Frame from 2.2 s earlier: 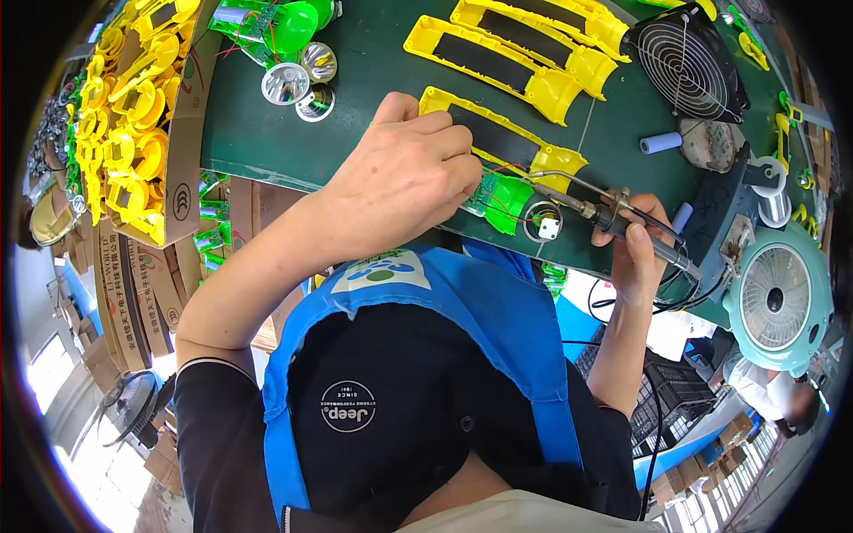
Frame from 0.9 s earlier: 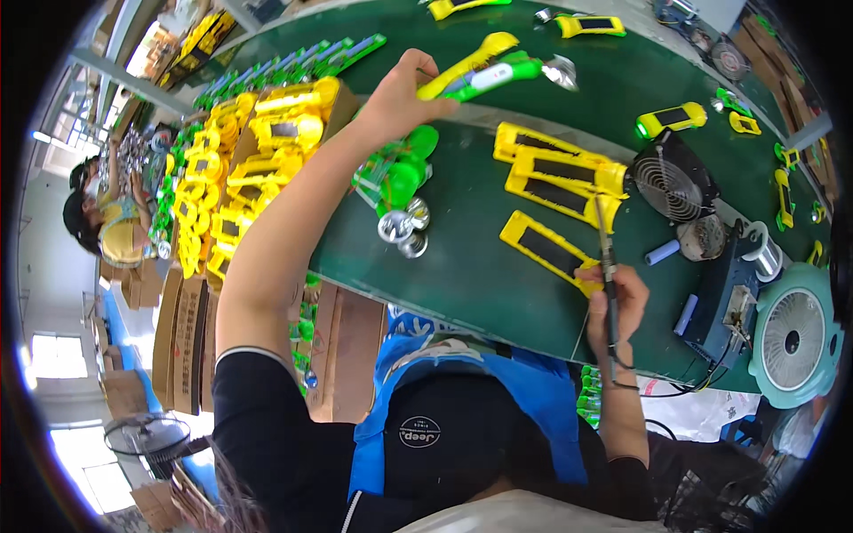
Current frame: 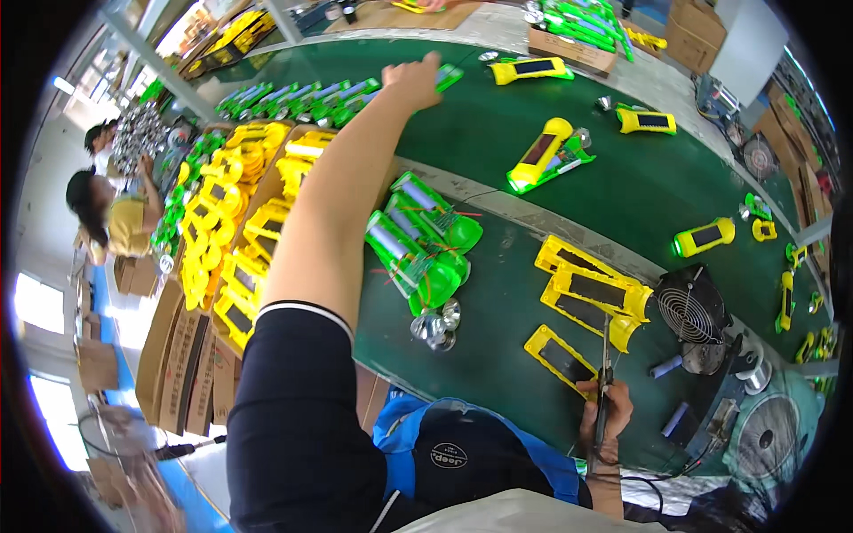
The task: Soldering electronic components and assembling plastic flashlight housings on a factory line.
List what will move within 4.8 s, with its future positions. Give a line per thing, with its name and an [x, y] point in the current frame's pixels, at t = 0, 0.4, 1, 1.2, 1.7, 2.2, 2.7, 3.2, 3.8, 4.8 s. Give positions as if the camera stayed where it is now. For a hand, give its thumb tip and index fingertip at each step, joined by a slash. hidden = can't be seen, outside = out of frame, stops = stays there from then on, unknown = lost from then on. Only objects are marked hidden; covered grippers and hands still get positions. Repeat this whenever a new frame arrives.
soldering iron: [602, 393] [598, 362] [620, 431] [618, 431] [604, 435] [601, 435] [604, 432] [633, 414] [633, 381] [604, 378]
yellow housing with solar panel: [562, 360] [551, 339] [564, 343] [564, 343] [564, 343] [564, 343] [564, 343] [564, 343] [564, 343] [564, 363]
green housing with circuit and reflector: [444, 80] [460, 415] [550, 393] [546, 392] [555, 396] stops
left hand: [432, 94]/[430, 65] [480, 412]/[498, 381] [542, 380]/[544, 366] [549, 372]/[551, 364] [539, 398]/[545, 396] [539, 396]/[542, 393] unknown
right hand: [585, 401]/[604, 389] [583, 354]/[599, 347] [636, 443]/[634, 428] [632, 437]/[628, 425] [613, 435]/[615, 429] [608, 434]/[611, 429] [609, 437]/[614, 430] [631, 428]/[647, 411] [626, 397]/[645, 380] [612, 376]/[610, 371]

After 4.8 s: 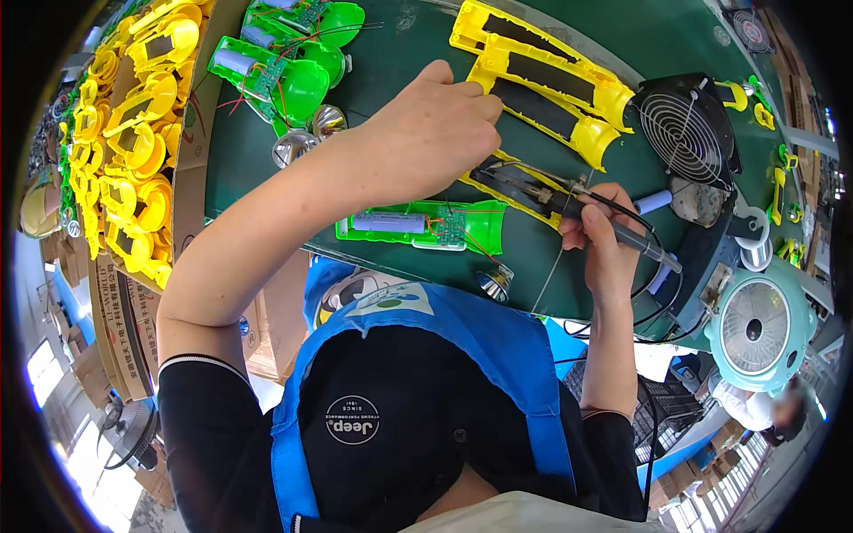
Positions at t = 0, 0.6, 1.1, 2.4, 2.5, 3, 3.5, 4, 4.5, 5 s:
soldering iron: [573, 208] [571, 212] [591, 227] [615, 194] [599, 196] [626, 239] [614, 237] [625, 255] [592, 247] [614, 260]
yellow housing with solar panel: [513, 184] [515, 189] [518, 187] [525, 188] [525, 193] [538, 210] [540, 215] [542, 216] [547, 215] [515, 194]
green housing with circuit and reflector: [424, 225] [424, 225] [424, 225] [424, 225] [424, 225] [498, 239] [512, 250] stops
left hand: [469, 155]/[462, 154] [470, 155]/[467, 157] [468, 150]/[460, 151] [496, 237]/[511, 231] [509, 235]/[518, 227] [517, 208]/[518, 207] [515, 206]/[509, 208] [512, 206]/[511, 206] [514, 205]/[512, 205] [398, 199]/[397, 187]
right hand: [585, 207]/[581, 199] [575, 209]/[575, 201] [605, 238]/[604, 221] [624, 214]/[631, 187] [613, 222]/[612, 195] [649, 239]/[634, 229] [619, 232]/[620, 221] [627, 256]/[629, 241] [573, 266]/[598, 249] [604, 278]/[627, 258]

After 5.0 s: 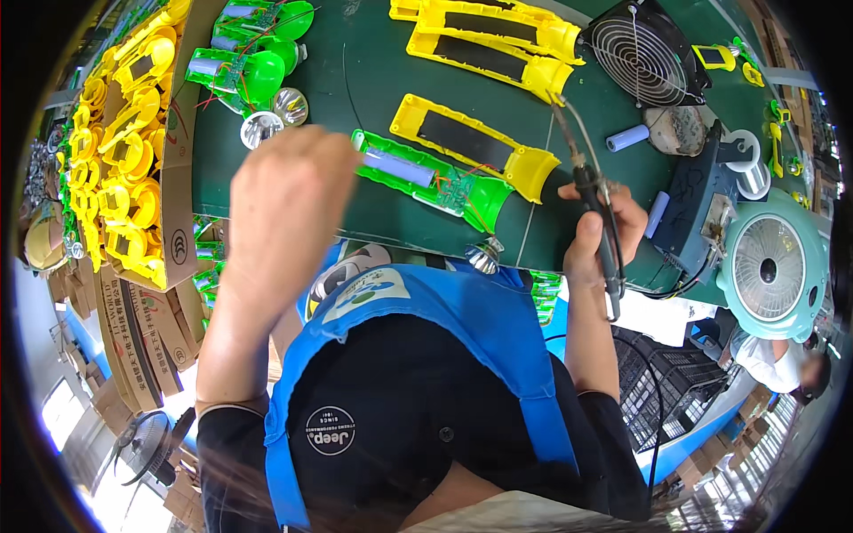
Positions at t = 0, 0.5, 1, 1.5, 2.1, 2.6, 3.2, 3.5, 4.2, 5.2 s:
soldering iron: [590, 193] [584, 209] [556, 211] [563, 218] [632, 198] [570, 133] [568, 145] [565, 149] [559, 144] [605, 225]
yellow housing with solar panel: [471, 143] [471, 143] [471, 143] [471, 143] [471, 143] [446, 164] outside outside outside hidden
green housing with circuit and reflector: [433, 180] [433, 180] [433, 180] [433, 180] [433, 180] [443, 204] outside outside outside hidden
yellow housing with solar panel: [485, 57] [485, 57] [485, 57] [485, 57] [485, 57] [482, 74] [501, 118] [496, 123] [490, 116] [475, 79]
green housing with circuit and reflector: hidden hidden hidden hidden hidden outside outside outside outside [452, 199]
left hand: [352, 157]/[351, 147] [417, 189]/[428, 185] [430, 188]/[432, 187] [435, 190]/[431, 188] [427, 179]/[438, 165] [385, 208]/[407, 172] outside outside outside [409, 196]/[439, 188]
right hand: [583, 213]/[606, 191] [608, 220]/[599, 198] [564, 204]/[559, 193] [571, 214]/[571, 198] [658, 230]/[648, 190] [541, 129]/[565, 107] [537, 153]/[566, 139] [538, 169]/[561, 148] [536, 141]/[558, 125] [635, 242]/[618, 223]

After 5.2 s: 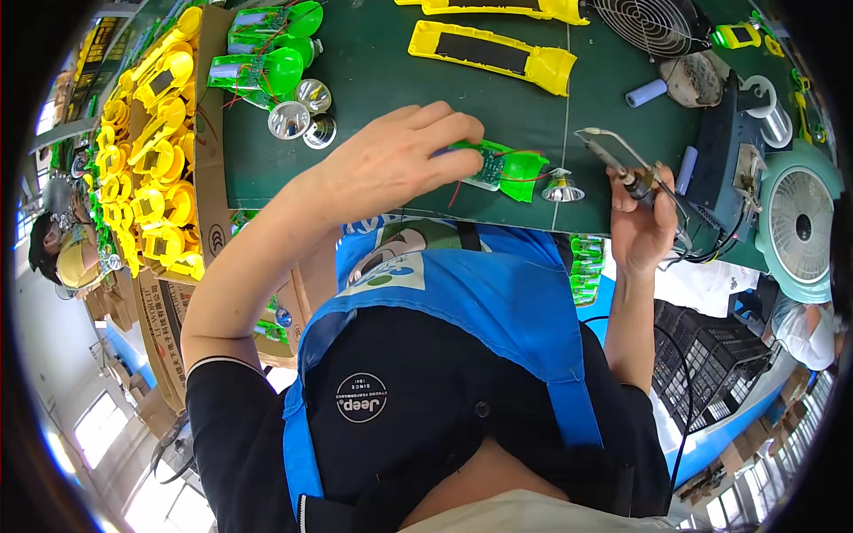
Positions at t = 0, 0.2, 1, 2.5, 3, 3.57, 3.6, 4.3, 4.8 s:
soldering iron: [636, 183] [647, 166] [603, 162] [594, 158] [592, 159] [615, 133] [616, 130] [610, 83] [564, 112]
yellow housing with solar panel: [488, 55] [488, 55] [488, 55] [488, 55] [488, 55] [488, 55] [488, 55] [488, 55] [507, 105]
green housing with circuit and reflector: [480, 165] [481, 118] [488, 112] [439, 157] stops
left hand: [438, 168]/[465, 155] [459, 151]/[478, 125] [476, 127]/[481, 116] [474, 129]/[467, 118] [474, 126]/[470, 117] [472, 126]/[467, 116] [471, 126]/[466, 115] [534, 125]/[531, 108] [429, 105]/[430, 102]
right hand: [668, 197]/[649, 179] [677, 181]/[656, 164] [614, 157]/[612, 148] [608, 156]/[605, 144] [607, 160]/[603, 145] [624, 150]/[628, 129] [626, 148]/[633, 127] [599, 110]/[629, 78] [556, 126]/[567, 101]

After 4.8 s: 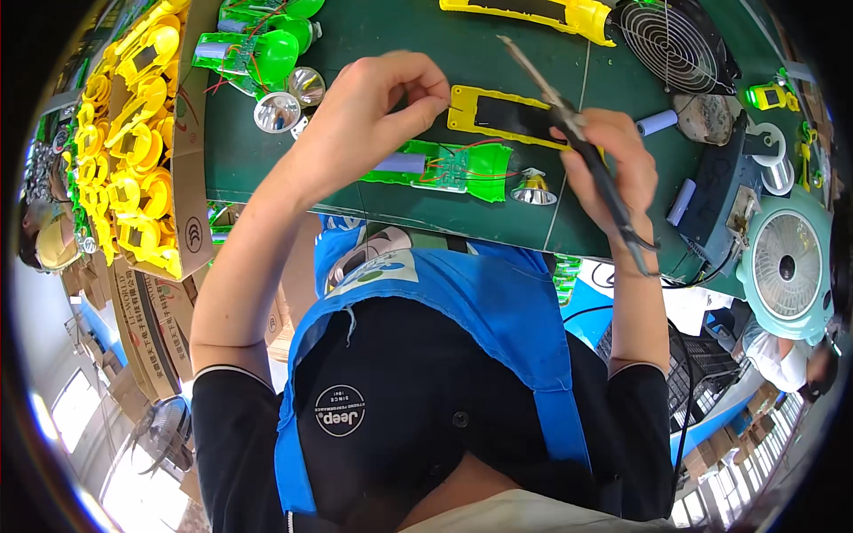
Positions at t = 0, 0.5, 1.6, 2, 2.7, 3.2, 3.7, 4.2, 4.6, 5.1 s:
soldering iron: [576, 136] [589, 141] [626, 146] [616, 145] [642, 137] [597, 131] [609, 157] [605, 155] [622, 168] [578, 160]
yellow housing with solar panel: [514, 117] [528, 122] [530, 122] [528, 121] [539, 122] [518, 135] [519, 136] stops
green housing with circuit and reflector: [433, 167] [433, 167] [433, 167] [433, 167] [433, 167] [484, 178] stops
left hand: [433, 109]/[433, 105] [470, 107]/[464, 104] [467, 103]/[463, 104] [469, 102]/[467, 103] [473, 135]/[478, 129] [506, 141]/[516, 131] [493, 125]/[494, 125] [490, 126]/[489, 125] [494, 126]/[490, 128] [483, 129]/[490, 126]
right hand: [564, 148]/[582, 126] [604, 137]/[598, 131] [648, 158]/[638, 138] [637, 160]/[632, 140] [652, 151]/[658, 132] [619, 150]/[610, 122] [623, 152]/[617, 143] [614, 149]/[612, 139] [636, 168]/[632, 157] [560, 182]/[587, 156]

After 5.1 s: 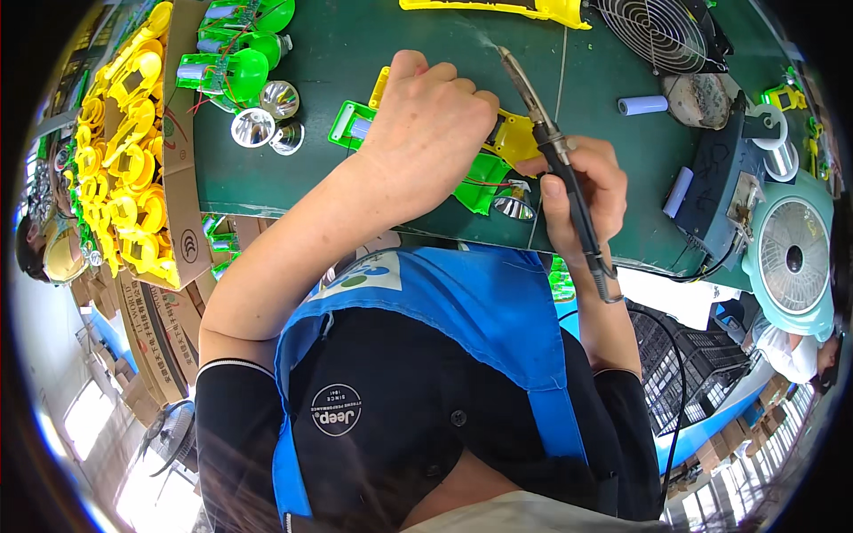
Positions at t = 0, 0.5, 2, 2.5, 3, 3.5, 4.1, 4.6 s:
soldering iron: [554, 153] [578, 150] [601, 177] [578, 178] [557, 182] [560, 180] [554, 183] [585, 181]
yellow housing with solar panel: [498, 129] [497, 129] [454, 117] stops
left hand: [457, 128]/[465, 123] [461, 118]/[466, 122] [356, 187]/[369, 177] [417, 168]/[418, 163] [419, 158]/[413, 164] [420, 156]/[417, 161] [421, 158]/[418, 161] [425, 161]/[420, 161]
right hand: [536, 178]/[564, 148] [569, 175]/[593, 149] [622, 194]/[613, 165] [600, 175]/[584, 161] [570, 175]/[562, 162] [575, 170]/[566, 158] [567, 174]/[561, 162] [601, 178]/[586, 162]

